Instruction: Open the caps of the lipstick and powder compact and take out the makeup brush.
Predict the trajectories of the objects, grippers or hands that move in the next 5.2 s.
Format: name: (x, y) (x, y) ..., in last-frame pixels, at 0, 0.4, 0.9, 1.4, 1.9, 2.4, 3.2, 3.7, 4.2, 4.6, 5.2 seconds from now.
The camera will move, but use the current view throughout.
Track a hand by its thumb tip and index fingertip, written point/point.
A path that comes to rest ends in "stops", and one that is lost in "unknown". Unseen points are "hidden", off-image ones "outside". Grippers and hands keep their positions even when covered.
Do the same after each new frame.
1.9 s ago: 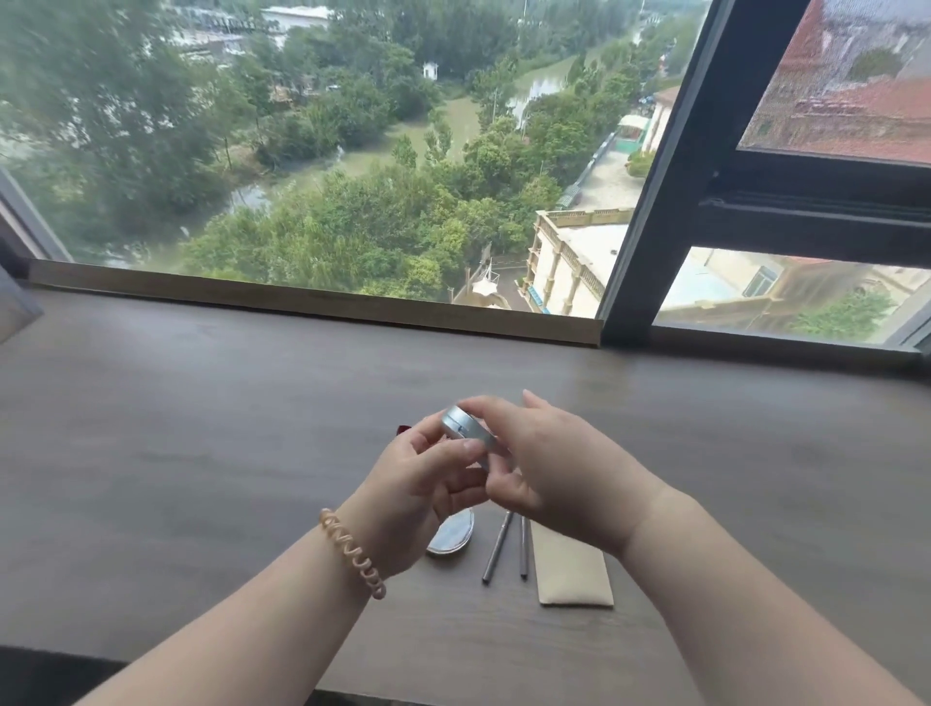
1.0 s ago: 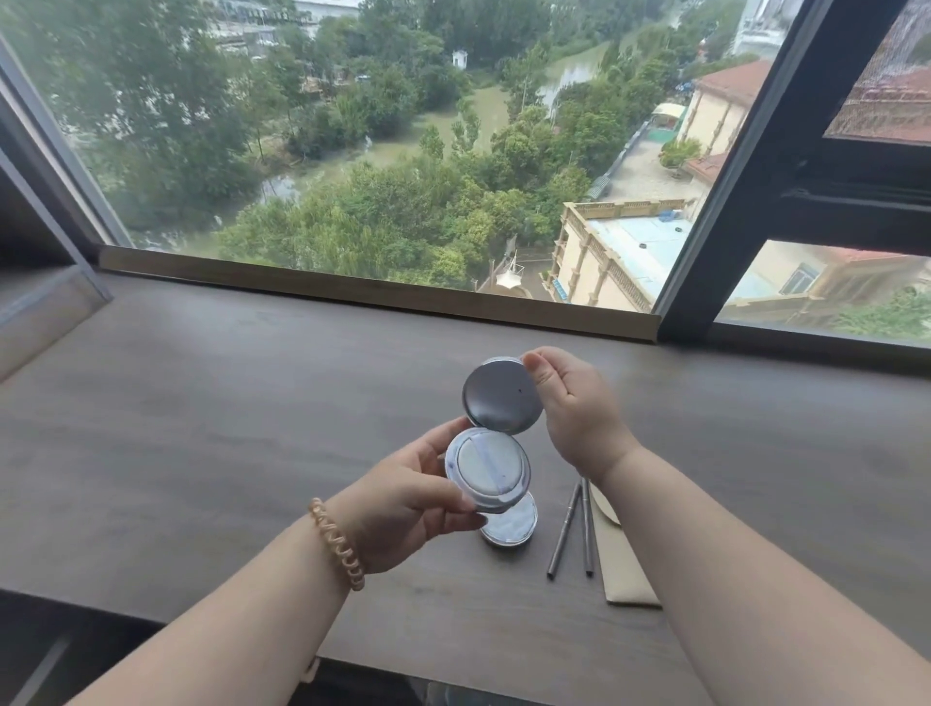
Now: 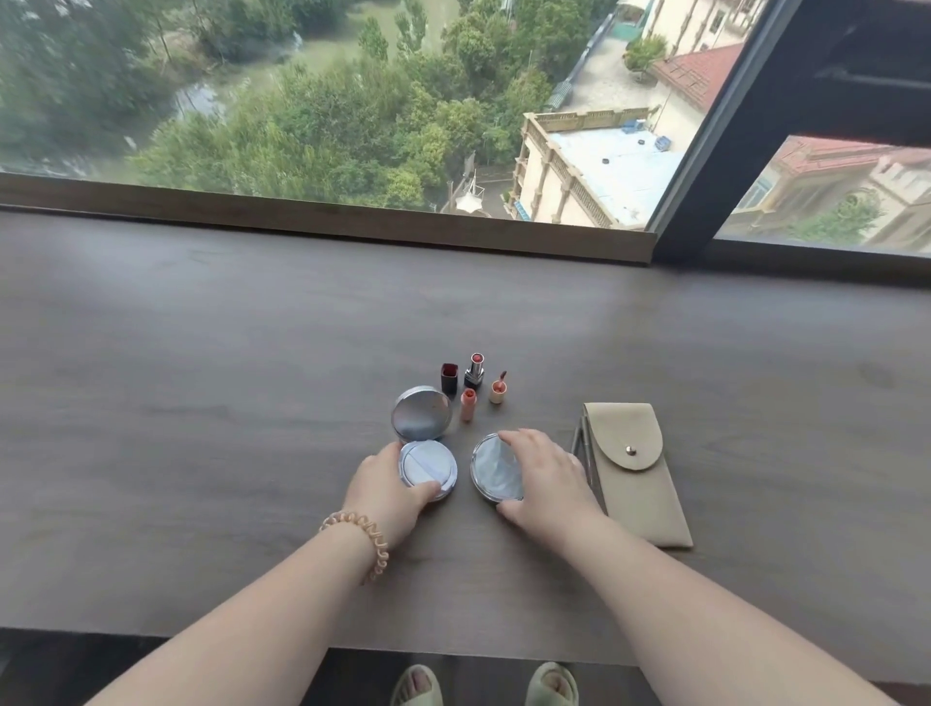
clear-lidded compact with black puff: (496, 467) (530, 424) (578, 383) (638, 390) (606, 416) (611, 439) (508, 482) (509, 484) (558, 476) stops
slim brown makeup pencil: (577, 441) (577, 441) (577, 441) (577, 441) (577, 441) (577, 441) (577, 441) (594, 466) (640, 438) (729, 390) (773, 406)
left hand: (436, 481)/(418, 451) (472, 407)/(434, 370) (593, 390)/(588, 358) (642, 381)/(628, 353) (609, 420)/(584, 363) (593, 457)/(576, 401) (492, 510)/(477, 466) (501, 501)/(464, 470) (568, 462)/(548, 405) (658, 418)/(658, 444) (680, 409)/(663, 458)
right hand: (503, 494)/(500, 427) (540, 433)/(523, 415) (625, 380)/(575, 358) (657, 384)/(601, 345) (607, 407)/(577, 389) (641, 348)/(587, 369) (595, 424)/(585, 433) (584, 497)/(603, 501) (650, 408)/(654, 422) (687, 346)/(682, 359) (700, 348)/(679, 382)

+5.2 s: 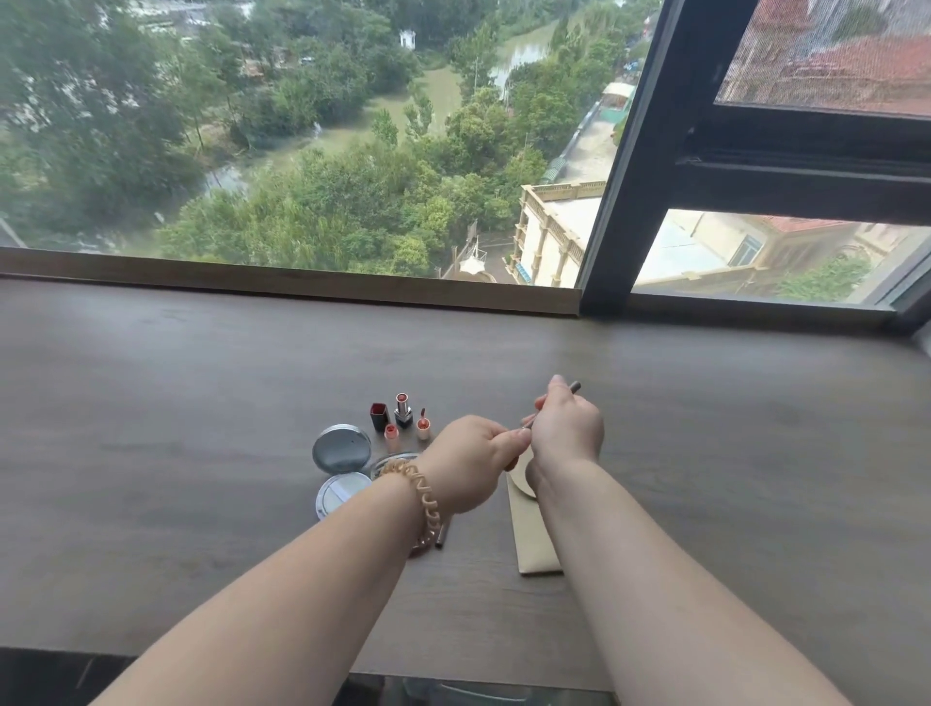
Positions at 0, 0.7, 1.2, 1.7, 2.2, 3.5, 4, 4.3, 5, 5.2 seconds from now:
slim brown makeup pencil: (540, 412) (533, 477) (505, 501) stops
slim gray eyeliner pen: (442, 534) (442, 534) (442, 534) (442, 534) (463, 475) (528, 412) (615, 443) (468, 509) (476, 531) (476, 531)
brown makeup pencil cap: hidden (473, 488) (500, 535) (513, 544) (482, 510) (490, 522) stops
gray eyeliner cap: hidden hidden hidden hidden hidden hidden (435, 461) (451, 489) (473, 510) (472, 518)
beige snap brush pouch: (532, 518) (532, 518) (532, 518) (532, 518) (532, 518) (532, 518) (532, 518) (532, 518) (532, 518) (540, 492)
left hand: (528, 428)/(503, 468) (481, 501)/(474, 518) (469, 502)/(455, 499) (456, 494)/(445, 496) (462, 484)/(454, 499) (500, 435)/(468, 463) (433, 474)/(438, 492) (456, 498)/(451, 490) (462, 502)/(452, 482) (464, 495)/(454, 475)
right hand: (557, 379)/(534, 407) (517, 472)/(509, 461) (494, 534)/(504, 492) (515, 568)/(518, 541) (489, 506)/(493, 507) (530, 380)/(514, 408) (585, 428)/(584, 418) (462, 549)/(460, 478) (530, 500)/(539, 457) (535, 486)/(539, 473)

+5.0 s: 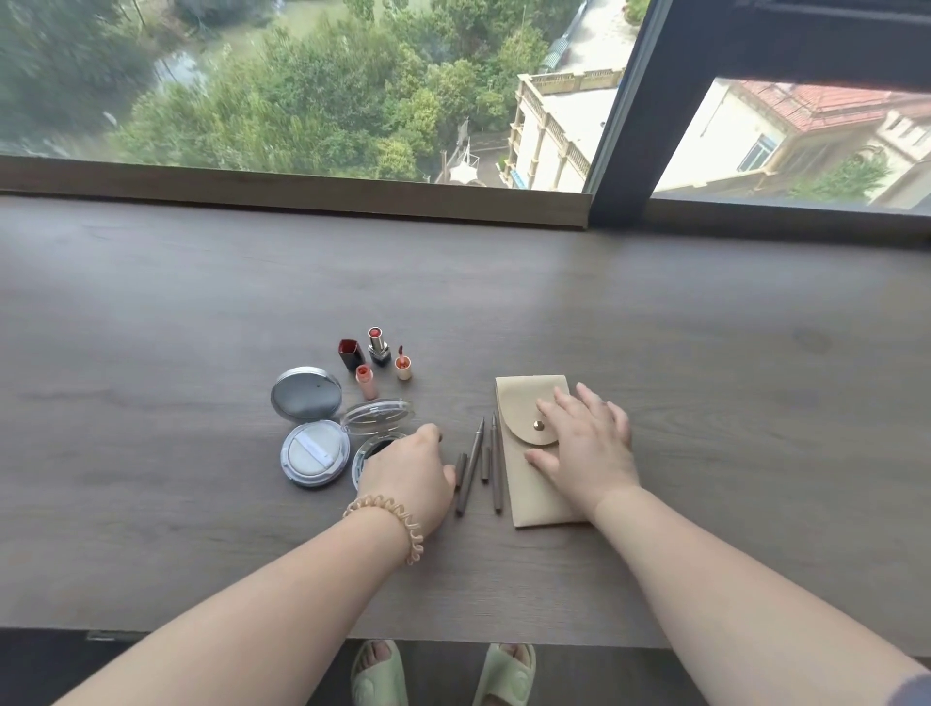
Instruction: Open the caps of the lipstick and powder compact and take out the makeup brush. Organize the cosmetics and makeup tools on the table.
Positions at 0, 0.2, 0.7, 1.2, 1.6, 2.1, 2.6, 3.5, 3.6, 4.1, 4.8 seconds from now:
beige snap brush pouch: (535, 451) (539, 450) (625, 389) (659, 399) (620, 438) (567, 456) (550, 503) (543, 489) (543, 487) (544, 496) (598, 473)
bunch of small makeup brushes: hidden hidden hidden hidden (603, 300) (596, 338) (584, 386) (577, 377) (581, 365) (593, 359) (593, 398)
left hand: (448, 452)/(437, 429) (450, 445)/(438, 421) (567, 360)/(555, 351) (606, 357)/(656, 315) (591, 414)/(604, 370) (561, 450)/(577, 400) (560, 463)/(582, 418) (566, 464)/(583, 419) (566, 467)/(586, 422) (573, 489)/(598, 443) (566, 505)/(556, 481)
right hand: (526, 446)/(537, 397) (532, 430)/(536, 415) (618, 341)/(607, 351) (621, 303)/(588, 288) (720, 168)/(682, 220) (647, 254)/(640, 252) (547, 341)/(573, 373) (526, 335)/(604, 368) (535, 308)/(612, 342) (624, 219)/(614, 307) (624, 447)/(637, 403)

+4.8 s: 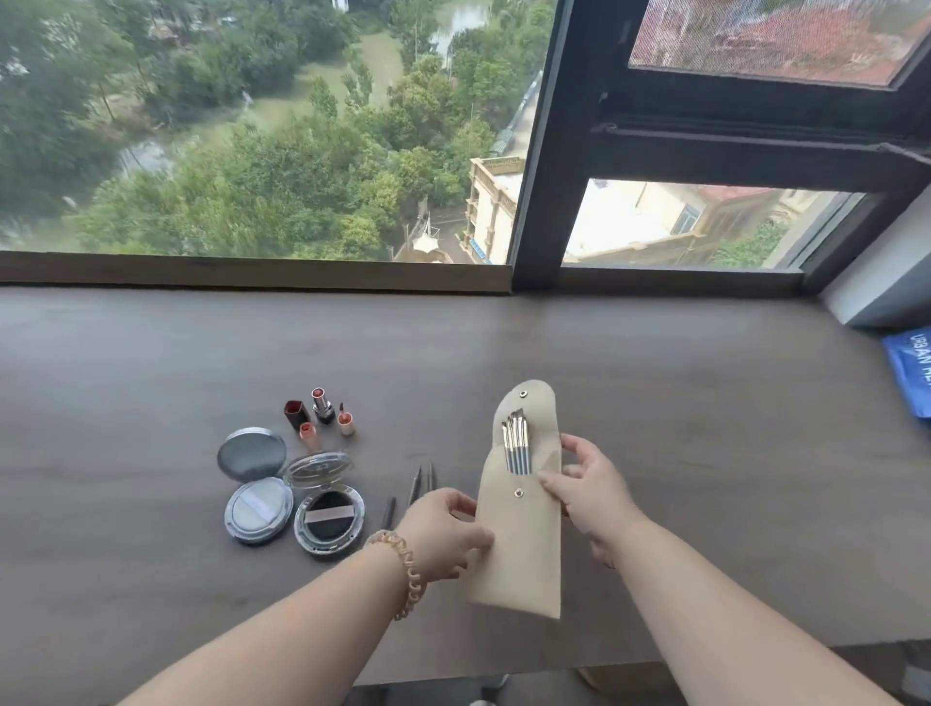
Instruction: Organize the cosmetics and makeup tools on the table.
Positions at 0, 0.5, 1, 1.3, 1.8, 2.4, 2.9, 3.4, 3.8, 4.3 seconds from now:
silver compact with white puff: (258, 493) (258, 493) (258, 493) (258, 493) (258, 493) (196, 488) (236, 486) (253, 490) stops
clear-lidded compact with black puff: (327, 511) (327, 511) (327, 511) (327, 511) (327, 511) (327, 511) (327, 511) (327, 511) (327, 511) (365, 501)
slim brown makeup pencil: (432, 479) (432, 479) (432, 479) (432, 479) (432, 479) (422, 478) (462, 469) (501, 482) (516, 503) (516, 503)
slim gray eyeliner pen: (416, 486) (416, 486) (416, 486) (416, 486) (416, 486) (397, 485) (442, 466) (462, 476) (458, 506) (458, 506)
gray eyeliner cap: (388, 514) (388, 514) (388, 514) (388, 514) (388, 514) (391, 508) (414, 504) (439, 500) (459, 497) (459, 497)
beige snap brush pouch: (519, 507) (554, 515) (557, 518) (551, 504) stops
bunch of small makeup brushes: (516, 443) (539, 465) stops
left hand: (489, 537)/(483, 516) (530, 541)/(520, 530) (525, 533)/(508, 517) (450, 548)/(440, 541) (284, 545)/(271, 539) (277, 531)/(232, 493) (289, 528)/(242, 495) (294, 516)/(243, 496) (298, 520)/(251, 497) (291, 521)/(252, 497)
right hand: (537, 480)/(548, 442) (569, 483)/(568, 460) (561, 508)/(562, 471) (477, 506)/(481, 497) (355, 524)/(374, 501) (355, 556)/(380, 520) (404, 547)/(433, 481) (421, 552)/(452, 481) (326, 553)/(380, 460) (344, 525)/(403, 449)

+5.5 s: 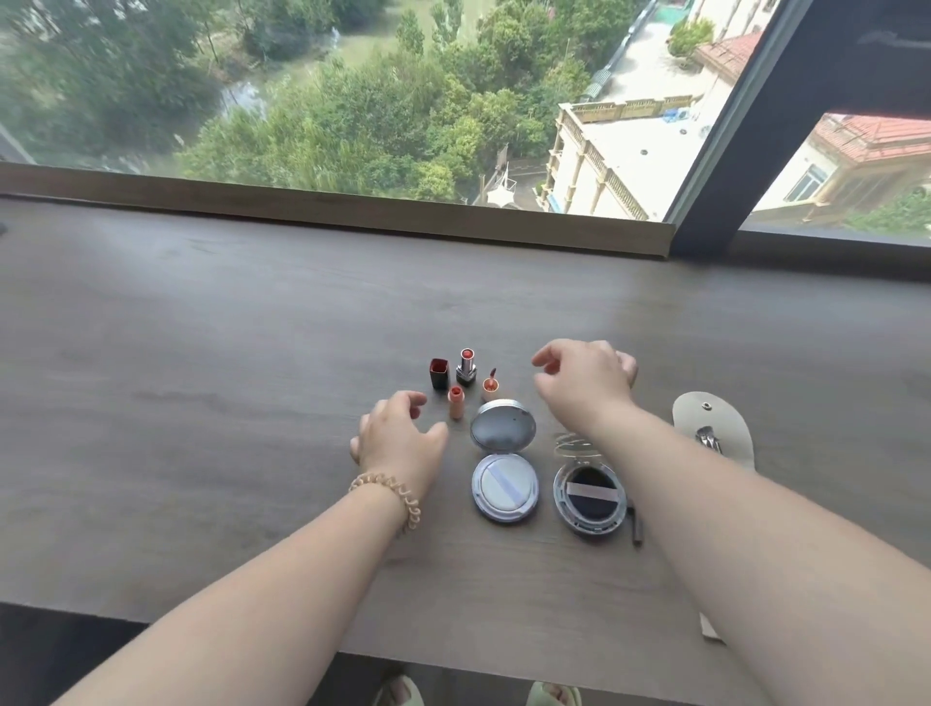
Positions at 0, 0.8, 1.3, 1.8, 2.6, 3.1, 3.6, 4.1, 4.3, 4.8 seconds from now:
coral lip gloss tube: (455, 402) (447, 396) (358, 420) (353, 454) (353, 458) (353, 458) hidden hidden hidden (354, 454)
lip gloss applicator cap: (490, 386) (485, 382) (401, 414) (392, 434) stops
red lipstick in silver tube: (465, 365) (465, 365) (465, 365) (465, 365) (461, 366) (460, 335) (428, 464) stops
black square lipstick cap: (439, 373) (439, 373) (439, 373) (439, 373) (436, 371) (425, 341) (419, 406) (412, 478) (408, 482) (400, 482)
left hand: (435, 418)/(424, 394) (449, 393)/(443, 392) (362, 414)/(356, 420) (357, 447)/(348, 454) (427, 371)/(429, 345) (429, 345)/(423, 343) (399, 468)/(390, 464) (413, 479)/(402, 456) (413, 488)/(399, 450) (358, 449)/(346, 461)
right hand: (543, 366)/(531, 357) (479, 380)/(480, 376) (395, 410)/(399, 406) (389, 422)/(402, 422) (460, 367)/(478, 348) (465, 335)/(480, 341) (425, 456)/(431, 453) (431, 466)/(434, 460) (433, 468)/(433, 460) (436, 460)/(439, 454)

